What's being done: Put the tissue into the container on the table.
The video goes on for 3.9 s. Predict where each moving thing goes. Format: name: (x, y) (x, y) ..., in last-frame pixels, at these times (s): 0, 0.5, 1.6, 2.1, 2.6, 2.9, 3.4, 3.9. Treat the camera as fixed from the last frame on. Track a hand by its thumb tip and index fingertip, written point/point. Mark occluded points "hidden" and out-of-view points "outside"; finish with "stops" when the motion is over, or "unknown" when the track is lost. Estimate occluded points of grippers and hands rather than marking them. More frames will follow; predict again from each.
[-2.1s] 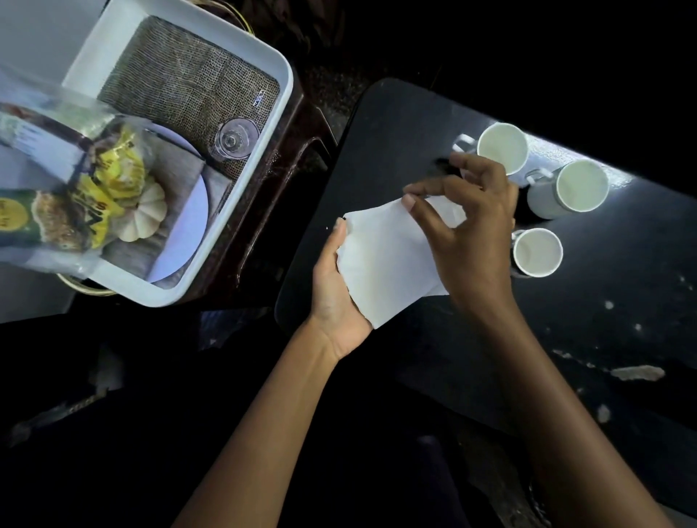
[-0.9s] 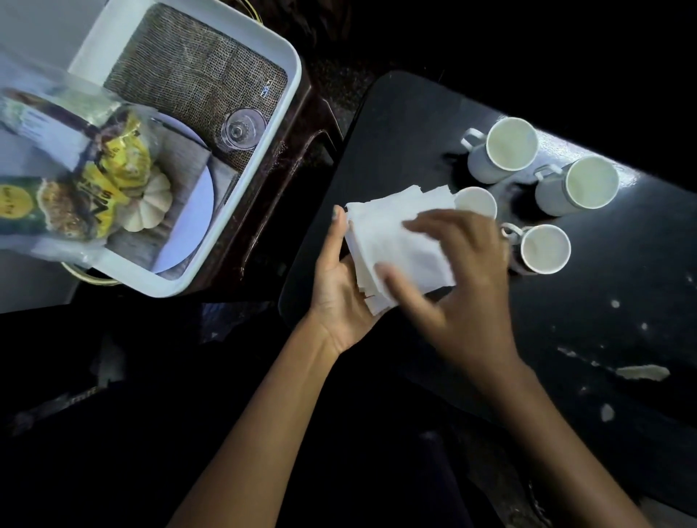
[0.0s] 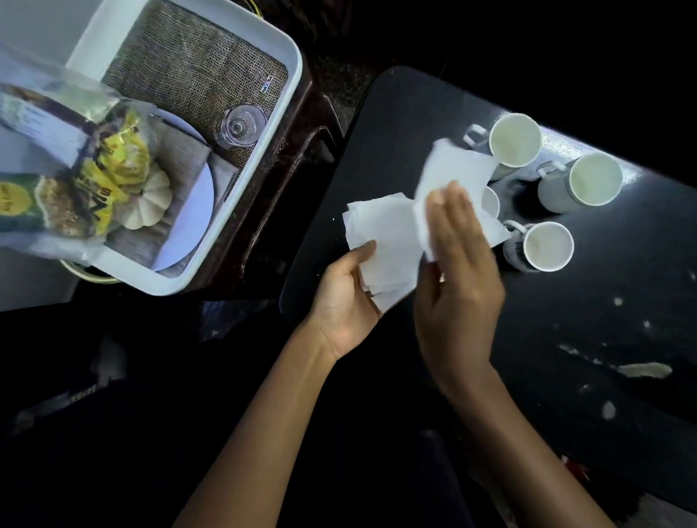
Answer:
stack of white tissues: (397, 240) (403, 232) (395, 258) (391, 239) (385, 235) (387, 235) (439, 242) outside
left hand: (380, 247)/(408, 243) (382, 238)/(417, 243) (378, 218)/(396, 219) (372, 225)/(396, 232) (365, 212)/(371, 231) (367, 223)/(367, 228) (407, 256)/(428, 223) outside
right hand: (438, 247)/(439, 199) (380, 281)/(378, 244) (394, 221)/(385, 208) (424, 213)/(418, 216) (408, 220)/(404, 219) (421, 239)/(405, 226) (478, 249)/(473, 233) outside

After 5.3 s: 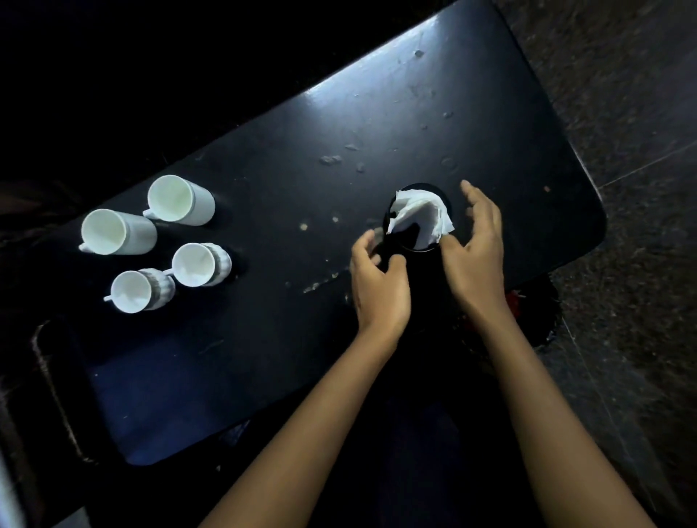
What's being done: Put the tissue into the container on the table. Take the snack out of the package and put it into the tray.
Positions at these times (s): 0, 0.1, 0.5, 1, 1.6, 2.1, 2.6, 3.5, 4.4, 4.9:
stack of white tissues: (421, 218) (421, 218) (409, 214) (308, 212) (243, 201) (236, 192) stops
black cylindrical container: (418, 222) (418, 222) (406, 221) (318, 220) (261, 208) (262, 196) stops
left hand: (397, 257)/(375, 226) (411, 267)/(391, 234) (406, 275)/(379, 230) (323, 257)/(277, 226) (266, 244)/(211, 220) (256, 241)/(201, 216) (163, 314)/(126, 286) outside outside outside
right hand: (448, 240)/(461, 185) (445, 234)/(451, 174) (427, 240)/(421, 179) (344, 247)/(330, 187) (279, 232)/(267, 177) (272, 232)/(265, 170) (190, 286)/(172, 242) outside outside outside

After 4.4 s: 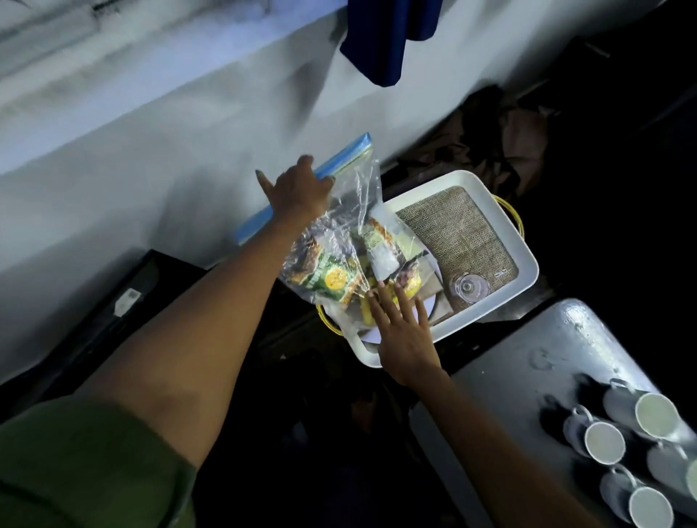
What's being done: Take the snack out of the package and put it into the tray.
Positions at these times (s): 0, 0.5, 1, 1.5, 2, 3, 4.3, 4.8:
clear zip bag with blue seal: (332, 231) (367, 267) (397, 282) (389, 295) (389, 285) (417, 278) (434, 313) (434, 321)
dark Mixture snack packet: (387, 248) (394, 252) (405, 258) (420, 266) (418, 262) (402, 292) hidden hidden
green snack packet: (329, 277) (353, 303) (361, 318) (370, 336) hidden hidden (414, 344) (423, 353)
yellow Zoff soya chunks packet: (390, 292) (385, 312) (405, 323) (388, 292) (389, 292) (377, 288) (378, 289) (393, 297)
left hand: (327, 174)/(310, 162) (364, 224)/(358, 225) (416, 270)/(421, 256) (367, 233)/(373, 228) (379, 234)/(386, 230) (352, 271)/(355, 269) (380, 280)/(374, 295) (391, 286)/(388, 291)
right hand: (377, 335)/(372, 288) (403, 270)/(393, 263) (435, 237)/(422, 241) (479, 255)/(467, 250) (413, 307)/(444, 272) (523, 304)/(534, 278) unknown

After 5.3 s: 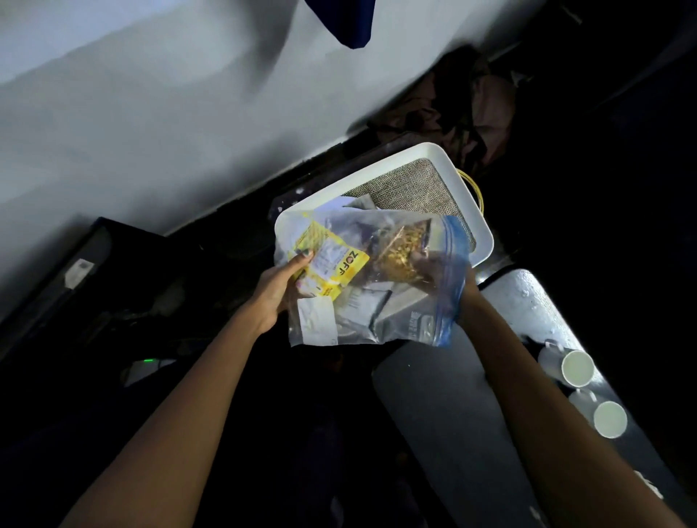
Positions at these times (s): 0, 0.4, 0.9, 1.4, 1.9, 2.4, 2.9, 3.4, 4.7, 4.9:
clear zip bag with blue seal: (372, 278) (317, 265) (322, 274) (325, 275) (328, 293) (326, 278) (281, 277) (302, 280) (297, 282) (269, 292)
dark Mixture snack packet: (401, 254) (454, 247) (450, 237) stops
green snack packet: (362, 308) (318, 298) (325, 304) (328, 307) (334, 321) (344, 291) (418, 227) (401, 254) stops
yellow Zoff soya chunks packet: (329, 261) (271, 261) (277, 273) (278, 275) (290, 284) (279, 280) (227, 290) (249, 293) (346, 280) (370, 248)
left hand: (313, 255)/(315, 261) (256, 260)/(266, 261) (265, 270)/(277, 274) (266, 271)/(280, 276) (273, 278)/(287, 280) (261, 273)/(284, 275) (210, 286)/(235, 281) (232, 287)/(257, 284) (230, 297)/(248, 293) (205, 306)/(218, 302)
right hand: (433, 253)/(420, 255) (470, 254)/(466, 259) (455, 252)/(451, 257) (387, 265)/(375, 259) (366, 306)/(355, 309) (377, 278)/(375, 280) (431, 242)/(429, 233) (412, 290)/(400, 275) (377, 276)/(374, 267) (396, 256)/(397, 247)

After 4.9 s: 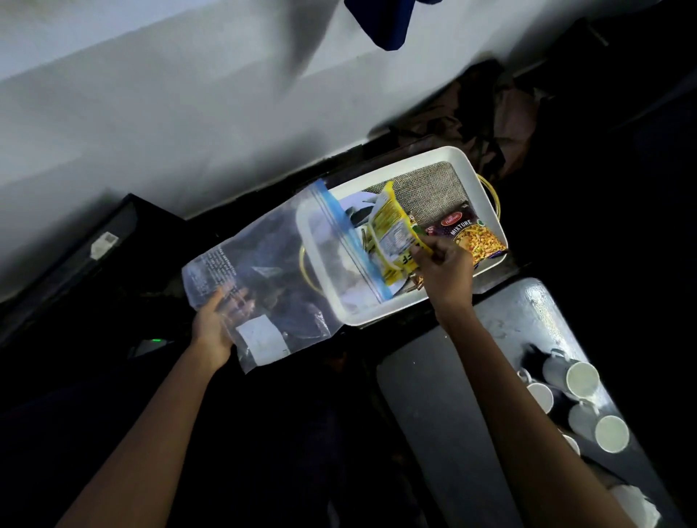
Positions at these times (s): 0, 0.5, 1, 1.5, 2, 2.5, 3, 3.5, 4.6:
clear zip bag with blue seal: (285, 278) (240, 277) (203, 273) (272, 244) (374, 279) (421, 317) (437, 320) (469, 376) outside
yellow Zoff soya chunks packet: (392, 237) (362, 272) (366, 289) stops
left hand: (225, 285)/(236, 282) (180, 310)/(198, 297) (152, 319)/(165, 308) (211, 271)/(227, 284) (356, 293)/(366, 303) (408, 390)/(423, 296) (409, 346)/(422, 287) (486, 394)/(505, 373) outside
right hand: (413, 250)/(414, 242) (369, 316)/(357, 289) (354, 325)/(349, 300) (293, 315)/(341, 241) (383, 324)/(395, 312) (435, 352)/(449, 360) (509, 390)/(573, 320) (512, 439)/(538, 415) outside

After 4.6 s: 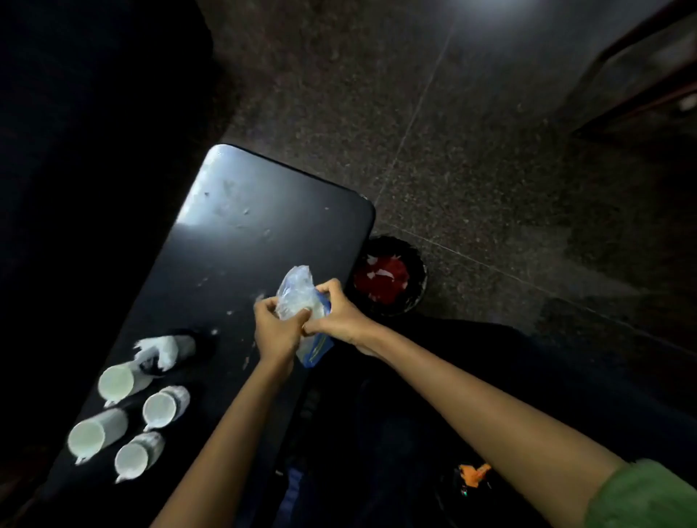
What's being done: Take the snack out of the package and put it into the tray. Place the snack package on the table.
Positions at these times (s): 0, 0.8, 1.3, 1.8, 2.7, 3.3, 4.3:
clear zip bag with blue seal: (303, 311) (400, 263) (401, 271) (401, 271) hidden hidden hidden
left hand: (307, 314)/(284, 303) (387, 267)/(376, 256) (389, 278)/(377, 266) (360, 306)/(349, 289) outside outside outside
right hand: (300, 331)/(313, 298) (394, 257)/(427, 254) (408, 283)/(411, 275) (398, 297)/(389, 290) outside outside outside

